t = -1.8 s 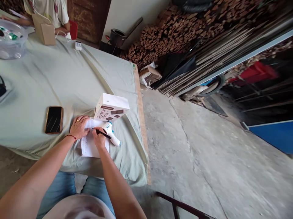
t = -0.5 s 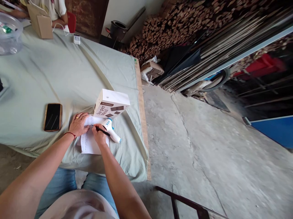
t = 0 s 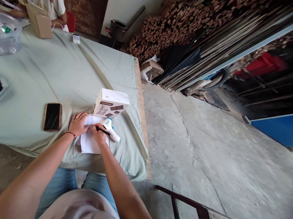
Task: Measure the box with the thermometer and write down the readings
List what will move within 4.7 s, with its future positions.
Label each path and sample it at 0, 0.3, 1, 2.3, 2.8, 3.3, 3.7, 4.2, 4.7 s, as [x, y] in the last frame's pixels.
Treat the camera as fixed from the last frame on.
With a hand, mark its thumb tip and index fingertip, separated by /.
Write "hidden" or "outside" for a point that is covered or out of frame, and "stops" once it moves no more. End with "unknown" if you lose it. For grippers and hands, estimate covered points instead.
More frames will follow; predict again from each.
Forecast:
black pen: [102, 130] [102, 130] [104, 130] [126, 131] [125, 121] [126, 122] [112, 139] [104, 132] [101, 131]
white and blue infrared thermometer: [111, 130] [111, 130] [111, 130] [120, 112] [119, 106] [119, 107] [107, 126] [110, 131] [110, 131]
left hand: [87, 125]/[90, 117] [87, 125]/[90, 116] [87, 125]/[91, 116] [97, 112]/[96, 105] [95, 110]/[95, 105] [96, 112]/[94, 104] [95, 116]/[95, 107] [87, 127]/[88, 117] [87, 127]/[89, 117]
right hand: [94, 126]/[93, 127] [95, 126]/[94, 126] [96, 126]/[95, 127] [119, 118]/[120, 119] [118, 109]/[119, 113] [118, 112]/[120, 115] [107, 131]/[111, 131] [94, 127]/[93, 127] [93, 127]/[93, 128]

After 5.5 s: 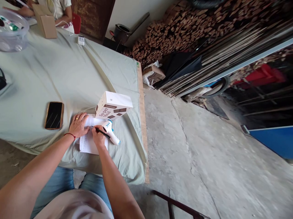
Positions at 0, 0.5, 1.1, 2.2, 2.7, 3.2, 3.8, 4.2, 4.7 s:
black pen: [102, 132] [102, 132] [102, 132] [125, 136] [125, 130] [124, 130] [115, 142] [104, 131] [103, 131]
white and blue infrared thermometer: [111, 132] [111, 132] [111, 132] [116, 122] [115, 116] [114, 117] [109, 127] [112, 131] [112, 131]
white Super Meal box: [113, 105] [113, 105] [113, 105] hidden hidden [111, 99] [114, 105] stops
right hand: [94, 127]/[94, 128] [95, 126]/[95, 128] [95, 126]/[95, 128] [116, 127]/[117, 126] [115, 121]/[116, 122] [114, 122]/[116, 122] [110, 131]/[108, 127] [95, 127]/[95, 127] [94, 128]/[94, 129]

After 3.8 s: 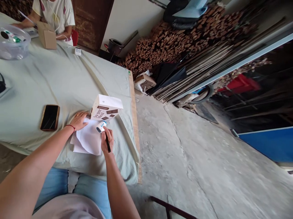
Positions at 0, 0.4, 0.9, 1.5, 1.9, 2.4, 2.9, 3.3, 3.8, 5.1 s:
black pen: [108, 142] [98, 132] [97, 133] [97, 133] [97, 133] [98, 133] [98, 133] [98, 133] [99, 135] [116, 134]
white and blue infrared thermometer: [103, 128] [105, 133] [105, 133] [105, 133] [105, 133] [105, 133] [105, 133] [105, 133] [105, 133] [109, 120]
left hand: [87, 123]/[89, 114] [82, 129]/[84, 122] [82, 130]/[84, 122] unknown
right hand: [103, 132]/[102, 128] [89, 129]/[89, 129] [88, 130]/[88, 131] [89, 130]/[89, 131] [89, 130]/[89, 131] [90, 130]/[90, 131] [90, 130]/[90, 131] [90, 130]/[90, 131] [91, 129]/[91, 131] [109, 124]/[110, 126]

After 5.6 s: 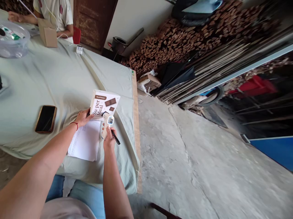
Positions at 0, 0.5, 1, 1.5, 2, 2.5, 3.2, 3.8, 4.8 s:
black pen: [115, 137] [103, 146] [95, 138] [93, 140] [94, 140] [94, 140] [96, 140] [98, 148] [120, 135]
white and blue infrared thermometer: [108, 122] [100, 131] [99, 135] [99, 135] [99, 135] [99, 135] [99, 135] [99, 135] [113, 120]
right hand: [108, 127]/[109, 130] [100, 136]/[102, 134] [87, 134]/[87, 134] [86, 135]/[85, 136] [87, 134]/[86, 136] [87, 135]/[86, 136] [89, 135]/[88, 136] [95, 137]/[94, 135] [113, 125]/[115, 126]

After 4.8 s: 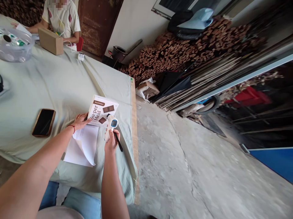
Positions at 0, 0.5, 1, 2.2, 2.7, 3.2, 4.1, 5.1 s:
black pen: [118, 142] [119, 140] [109, 149] [100, 156] [90, 147] stops
white and blue infrared thermometer: [112, 125] [113, 125] [102, 133] [100, 137] [101, 141] stops
left hand: [90, 119]/[91, 114] [91, 119]/[92, 114] [91, 125]/[91, 116] [77, 142]/[78, 130] stops
right hand: [111, 131]/[113, 132] [111, 130]/[113, 130] [101, 140]/[105, 139] [99, 143]/[99, 140] [83, 140]/[82, 141] [83, 140]/[82, 141] [84, 141]/[83, 141] [85, 141]/[85, 142]

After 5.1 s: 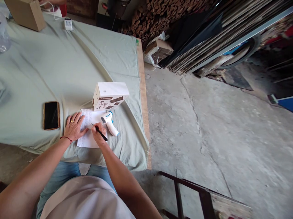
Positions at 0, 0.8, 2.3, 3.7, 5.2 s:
black pen: [100, 133] [92, 133] [61, 124] [63, 119] [61, 130]
smartphone in brown case: [51, 116] [51, 116] [54, 119] [59, 119] [59, 119]
left hand: [86, 128]/[84, 116] [65, 127]/[58, 118] [50, 122]/[46, 119] [47, 123]/[49, 120] [48, 123]/[49, 120]
right hand: [94, 126]/[93, 128] [88, 123]/[86, 122] [58, 120]/[58, 119] [61, 113]/[58, 114] [59, 123]/[54, 123]

